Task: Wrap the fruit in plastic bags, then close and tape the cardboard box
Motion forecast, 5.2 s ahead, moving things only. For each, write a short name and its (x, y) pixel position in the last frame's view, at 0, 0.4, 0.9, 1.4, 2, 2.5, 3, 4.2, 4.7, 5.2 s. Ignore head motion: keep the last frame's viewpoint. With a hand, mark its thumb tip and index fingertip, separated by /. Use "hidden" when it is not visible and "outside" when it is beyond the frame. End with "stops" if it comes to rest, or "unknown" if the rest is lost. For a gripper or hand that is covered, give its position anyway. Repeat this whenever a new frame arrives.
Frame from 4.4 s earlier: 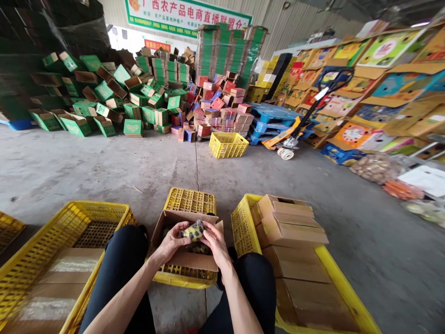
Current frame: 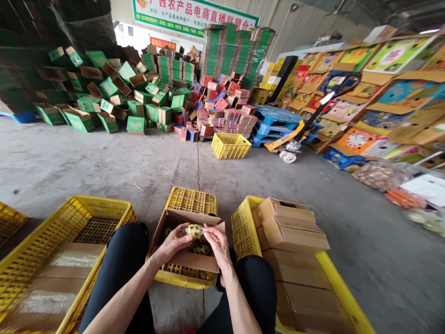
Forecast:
right hand: (204, 231)/(203, 232) (207, 230)/(203, 230) (205, 231)/(204, 229) (206, 230)/(206, 225) (209, 231)/(209, 229) (199, 238)/(200, 225) (200, 243)/(197, 225) (208, 229)/(209, 231) (204, 231)/(205, 234) (204, 230)/(204, 234)

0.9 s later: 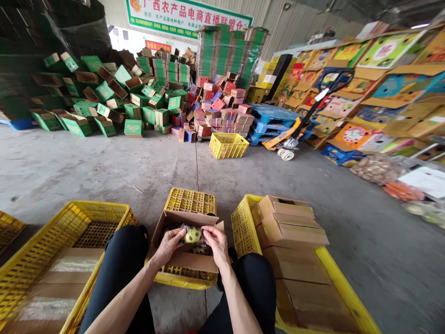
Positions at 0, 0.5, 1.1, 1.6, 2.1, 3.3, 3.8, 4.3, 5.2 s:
left hand: (186, 229)/(190, 230) (184, 227)/(188, 227) (185, 230)/(188, 226) (184, 228)/(187, 226) (187, 230)/(187, 227) (187, 230)/(189, 225) (186, 227)/(187, 225) (187, 232)/(184, 220) (183, 226)/(187, 224)
right hand: (204, 230)/(203, 228) (204, 230)/(205, 224) (207, 230)/(207, 228) (197, 238)/(198, 225) (198, 243)/(195, 224) (206, 228)/(207, 230) (202, 230)/(203, 233) stops

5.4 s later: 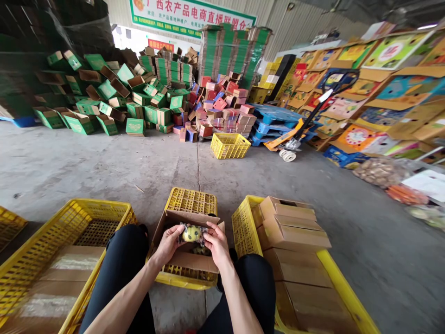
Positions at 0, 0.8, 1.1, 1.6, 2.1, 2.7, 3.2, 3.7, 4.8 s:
yellow-green fruit in dotted plastic bag: (193, 234) (196, 231) (195, 231) (194, 233) (194, 236) (191, 234) (199, 235) (195, 244) hidden
yellow-green fruit in dotted plastic bag: hidden hidden hidden hidden hidden hidden (183, 231) (182, 229) (194, 243)
left hand: (184, 226)/(187, 226) (186, 231)/(187, 225) (185, 231)/(184, 225) (187, 231)/(187, 226) (191, 241)/(189, 220) (193, 241)/(190, 229) (177, 224)/(175, 219) (183, 229)/(186, 226) (189, 232)/(191, 237)
right hand: (205, 234)/(207, 223) (206, 233)/(208, 224) (207, 231)/(208, 230) (204, 232)/(205, 234) (203, 233)/(204, 224) (197, 245)/(199, 226) (199, 240)/(202, 235) (191, 249)/(193, 239) (202, 246)/(203, 231)

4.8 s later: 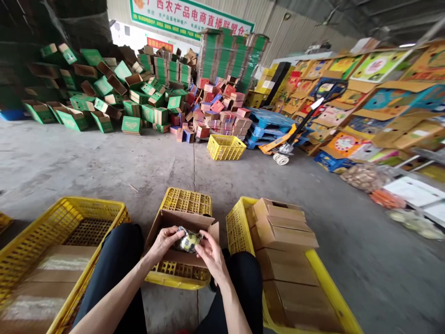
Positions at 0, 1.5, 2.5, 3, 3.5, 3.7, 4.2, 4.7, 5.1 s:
yellow-green fruit in dotted plastic bag: (189, 241) (191, 234) (190, 232) (191, 235) (190, 238) (191, 239) (192, 236) (192, 235) (189, 241)
left hand: (184, 231)/(186, 235) (182, 229)/(181, 233) (182, 228)/(181, 226) (184, 232)/(184, 223) (182, 229)/(182, 232) (183, 229)/(183, 232) (182, 226)/(184, 227) (180, 225)/(184, 227) (184, 233)/(185, 232)
right hand: (197, 244)/(199, 230) (205, 232)/(207, 234) (204, 233)/(203, 233) (203, 233)/(201, 230) (203, 233)/(201, 232) (202, 233)/(200, 234) (204, 231)/(202, 230) (203, 232)/(201, 231) (197, 237)/(194, 238)

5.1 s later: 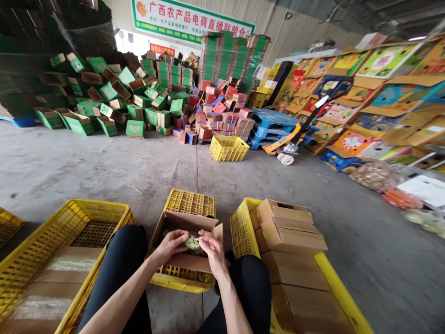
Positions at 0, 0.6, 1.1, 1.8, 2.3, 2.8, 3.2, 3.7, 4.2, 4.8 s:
yellow-green fruit in dotted plastic bag: (193, 243) (191, 237) (196, 240) (195, 240) (195, 237) (192, 233) (190, 232) (194, 238) stops
left hand: (188, 235)/(188, 234) (188, 238)/(186, 223) (189, 235)/(191, 232) (188, 234)/(188, 232) (186, 232)/(188, 230) (185, 230)/(186, 224) (183, 229)/(180, 219) (188, 236)/(191, 227) (186, 232)/(189, 229) (185, 230)/(183, 233)
right hand: (200, 240)/(197, 241) (202, 237)/(203, 229) (205, 237)/(205, 232) (210, 234)/(209, 235) (207, 235)/(206, 231) (201, 239)/(199, 239) (205, 235)/(203, 232) (206, 236)/(204, 234) (205, 236)/(204, 235) (202, 239)/(204, 229)

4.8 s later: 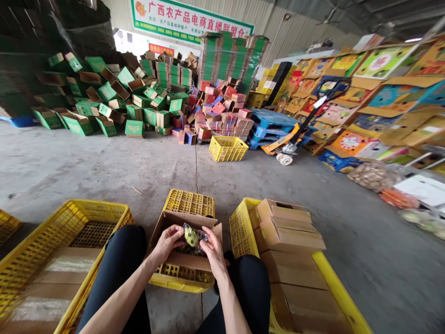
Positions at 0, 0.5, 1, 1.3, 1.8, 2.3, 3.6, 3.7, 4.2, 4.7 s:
left hand: (184, 229)/(182, 233) (184, 229)/(182, 231) (188, 236)/(190, 232) (186, 233)/(189, 230) (184, 230)/(188, 228) (187, 234)/(191, 231) (187, 235)/(186, 227) (188, 238)/(188, 227) (187, 234)/(189, 228) (188, 238)/(190, 225)
right hand: (201, 238)/(203, 228) (204, 236)/(202, 235) (203, 236)/(202, 237) (194, 242)/(193, 246) (197, 238)/(197, 237) (198, 236)/(199, 230) (203, 234)/(202, 229) (202, 235)/(201, 229) (203, 236)/(202, 231) (203, 236)/(202, 235)

